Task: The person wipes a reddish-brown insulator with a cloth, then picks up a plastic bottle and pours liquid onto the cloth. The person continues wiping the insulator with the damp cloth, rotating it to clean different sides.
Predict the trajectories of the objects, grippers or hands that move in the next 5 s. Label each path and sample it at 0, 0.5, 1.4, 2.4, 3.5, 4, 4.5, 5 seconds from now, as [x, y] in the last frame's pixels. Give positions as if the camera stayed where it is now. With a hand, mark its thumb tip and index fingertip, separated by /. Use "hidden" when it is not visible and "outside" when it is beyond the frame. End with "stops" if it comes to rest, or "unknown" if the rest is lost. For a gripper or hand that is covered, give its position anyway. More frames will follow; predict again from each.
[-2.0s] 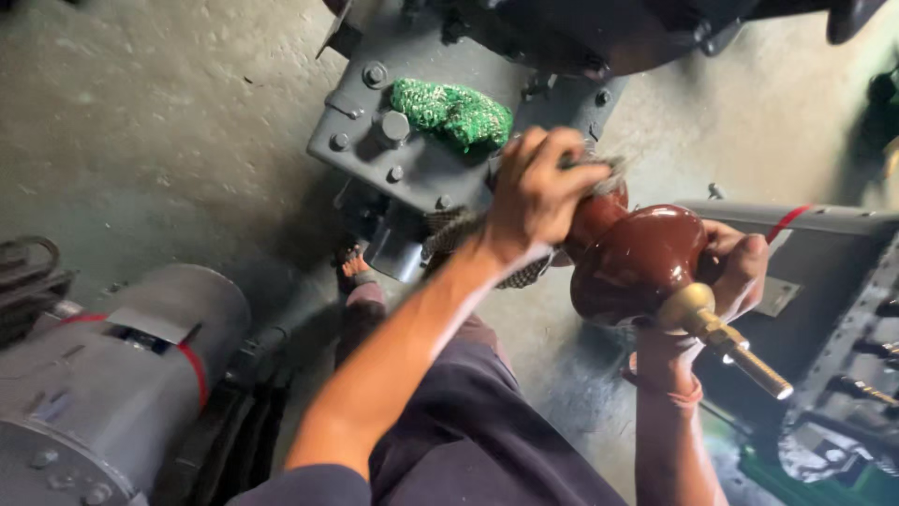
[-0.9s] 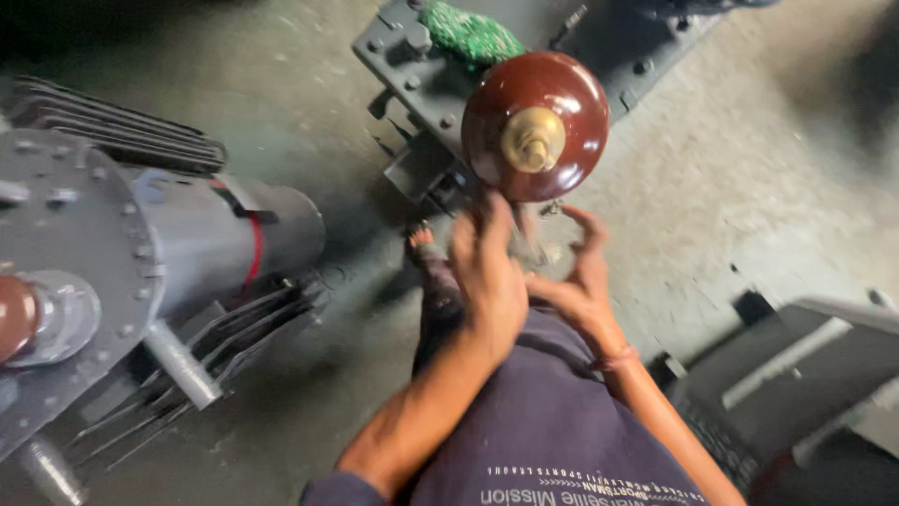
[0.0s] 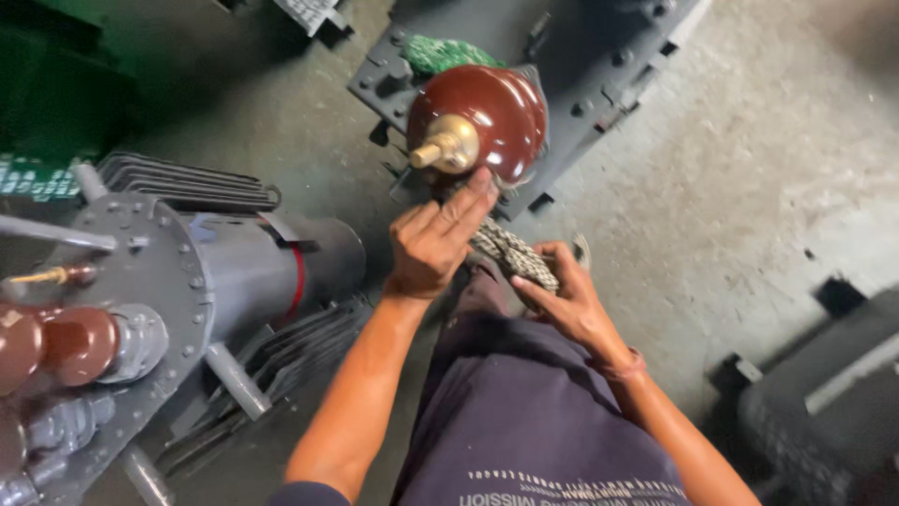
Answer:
checkered cloth: [508, 254] [489, 245] [537, 140] [492, 230] [467, 252] [529, 228] [523, 144] [584, 227]
left hand: [489, 192]/[523, 159] [446, 236]/[447, 220] [456, 212]/[462, 209] [436, 208]/[434, 183] [444, 245]/[440, 224] [509, 257]/[488, 230] [474, 241]/[465, 229] [524, 285]/[524, 272]
right hand: [519, 274]/[532, 251] [525, 264]/[528, 242] [527, 141]/[557, 109] [501, 239]/[530, 222] [487, 271]/[491, 248] [537, 247]/[541, 222] [496, 149]/[533, 144] [531, 278]/[534, 279]

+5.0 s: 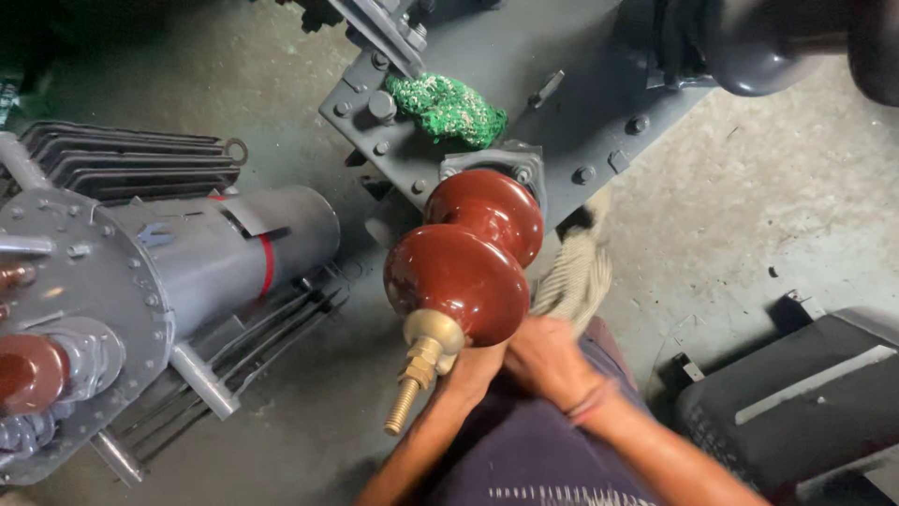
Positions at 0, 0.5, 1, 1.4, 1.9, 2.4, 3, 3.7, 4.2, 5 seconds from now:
checkered cloth: [569, 281] [531, 323] [734, 278] [802, 218] [663, 231] [639, 220] [699, 262] [725, 343] [620, 303] [620, 238]
clear plastic bottle: hidden hidden hidden hidden outside outside outside [874, 250] [851, 203] [856, 211]
white bottle cap: hidden hidden hidden hidden outside outside outside outside [653, 173] [554, 118]
left hand: [501, 333]/[502, 314] [460, 234]/[453, 217] [696, 297]/[657, 228] [844, 262]/[792, 152] [686, 225]/[675, 181] [639, 265]/[620, 252] [878, 258]/[857, 197] outside/[887, 259] [664, 165]/[625, 152] [586, 221]/[586, 210]
right hand: [509, 333]/[511, 333] [525, 334]/[522, 307] [797, 290]/[795, 261] [829, 252]/[831, 220] [774, 192]/[778, 184] outside outside/[895, 78] [802, 265]/[819, 175] [801, 236]/[812, 144] [809, 233]/[807, 142]

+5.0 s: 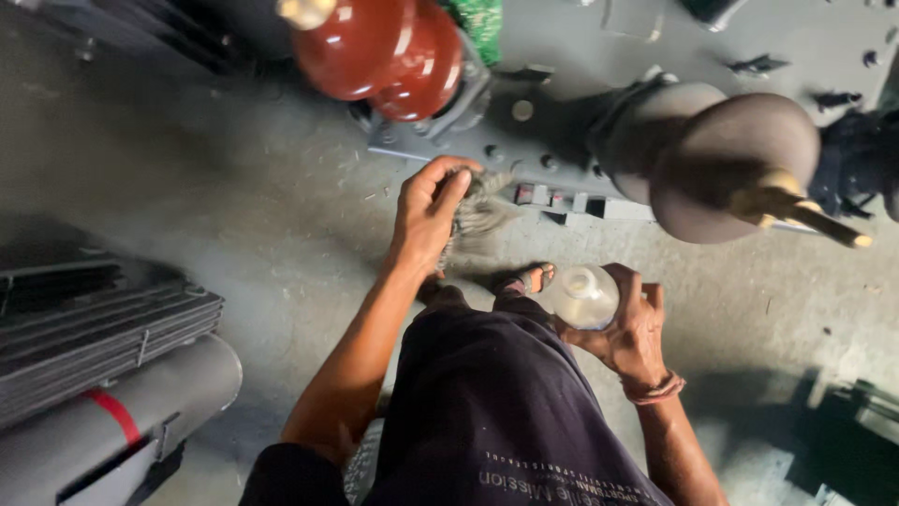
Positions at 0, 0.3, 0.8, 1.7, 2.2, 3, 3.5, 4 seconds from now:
checkered cloth: [475, 211] [519, 206] [481, 206] [515, 230] [515, 229] [542, 228] [518, 211] [441, 168]
clear plastic bottle: [584, 298] [520, 268] [513, 269] [531, 265] [528, 267] [567, 269] [549, 252] [585, 299]
left hand: [470, 176]/[478, 173] [478, 194]/[489, 185] [449, 179]/[473, 174] [512, 197]/[535, 197] [513, 196]/[531, 196] [539, 195]/[563, 199] [515, 172]/[521, 177] [547, 116]/[537, 85]
right hand: [556, 325]/[605, 270] [515, 301]/[560, 239] [516, 296]/[560, 236] [580, 315]/[614, 230] [576, 314]/[615, 229] [599, 318]/[643, 234] [529, 288]/[588, 227] [545, 318]/[598, 277]

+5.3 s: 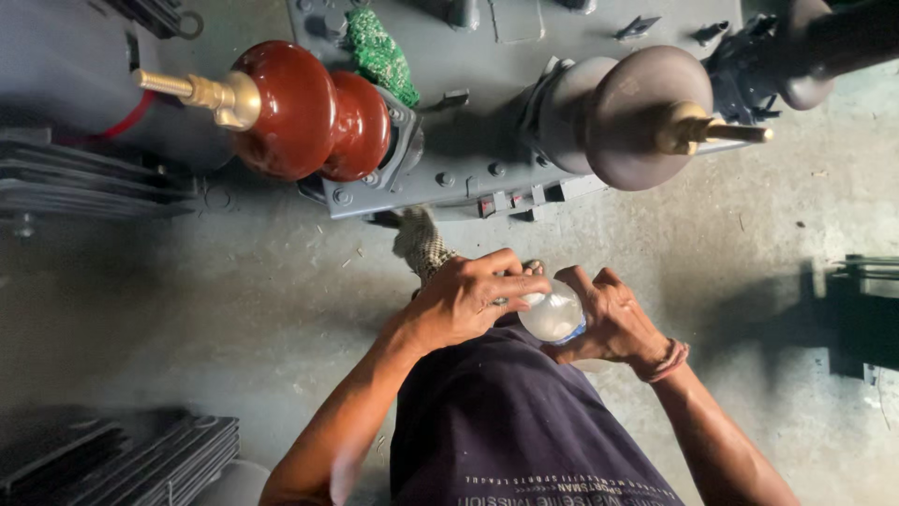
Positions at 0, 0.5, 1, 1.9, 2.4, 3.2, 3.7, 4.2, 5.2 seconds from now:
checkered cloth: [423, 245] [535, 275] [505, 265] [512, 272] [504, 294] [567, 208] [631, 132] [580, 140] [598, 230]
clear plastic bottle: [553, 312] [618, 388] [775, 56] [590, 1] [429, 2] [447, 31] stops
white bottle cap: [532, 295] [604, 352] [832, 36] outside outside outside stops
left hand: [529, 304]/[543, 279] [587, 375]/[599, 331] [503, 277]/[487, 244] [494, 275]/[477, 256] [493, 306]/[476, 288] [542, 234]/[537, 207] [669, 80]/[694, 55] [686, 97]/[671, 97] [666, 177]/[653, 80]
right hand: [549, 358]/[554, 279] [638, 441]/[574, 357] [697, 104]/[790, 48] [555, 63]/outside [431, 60]/outside [601, 42]/[618, 22] [749, 188]/[762, 198] [647, 245]/[662, 230] [580, 290]/[567, 275]

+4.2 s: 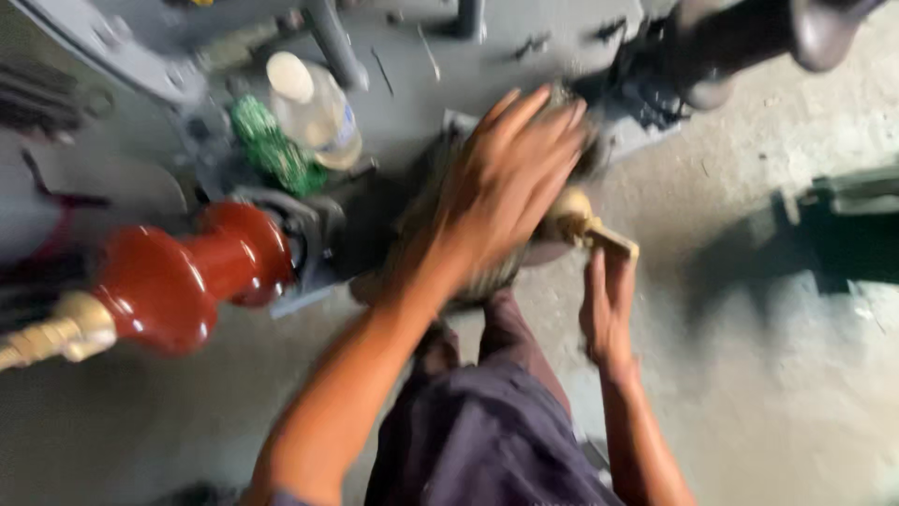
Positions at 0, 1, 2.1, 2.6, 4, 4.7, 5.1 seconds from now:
checkered cloth: [485, 204] [533, 279] [551, 243] [605, 227] [524, 160] [577, 132] [549, 253]
left hand: [577, 147]/[568, 137] [578, 232]/[536, 140] [537, 183]/[442, 204] [570, 158]/[525, 106] [504, 278]/[478, 255] [472, 215]/[449, 176] [464, 170]/[460, 127]
right hand: [593, 265]/[606, 242] [536, 328]/[522, 310] [609, 246]/[583, 252] [634, 239]/[622, 249] [482, 173]/[453, 78] [567, 163]/[598, 108] [547, 155]/[570, 116]

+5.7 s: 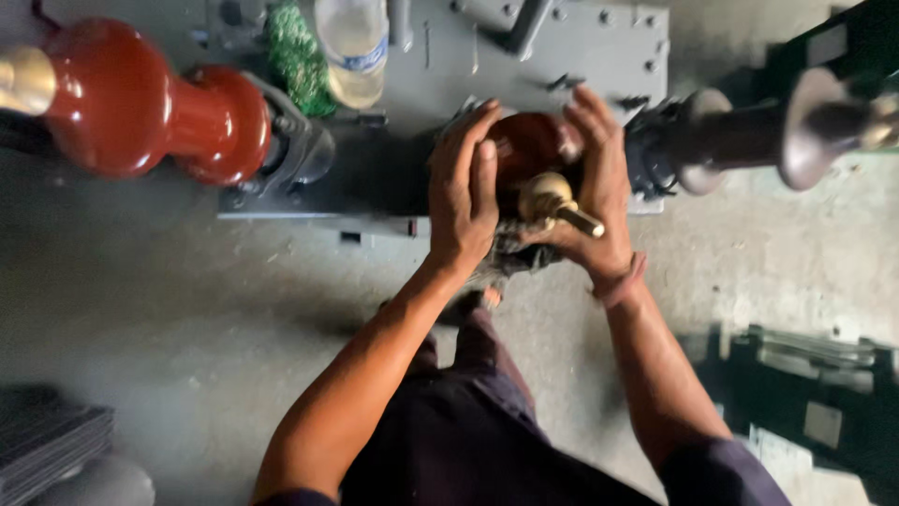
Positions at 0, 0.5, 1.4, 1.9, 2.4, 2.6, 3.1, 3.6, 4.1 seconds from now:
checkered cloth: [513, 253] [572, 214] [521, 296] [624, 257] [528, 225] [518, 219] [565, 217] [503, 248] [453, 258]
left hand: [483, 143]/[493, 108] [489, 149]/[499, 116] [526, 311]/[509, 237] [604, 188]/[671, 157] [436, 241]/[447, 217] [426, 233]/[428, 202] [378, 262]/[370, 248] [475, 293]/[466, 276] [483, 293]/[463, 270]
right hand: [520, 238]/[591, 137] [561, 152]/[609, 112] [523, 289]/[531, 283] [643, 227]/[660, 207] [562, 229]/[570, 212] [543, 208]/[554, 193] [553, 214]/[543, 182] [488, 228]/[493, 213] [524, 293]/[540, 261]

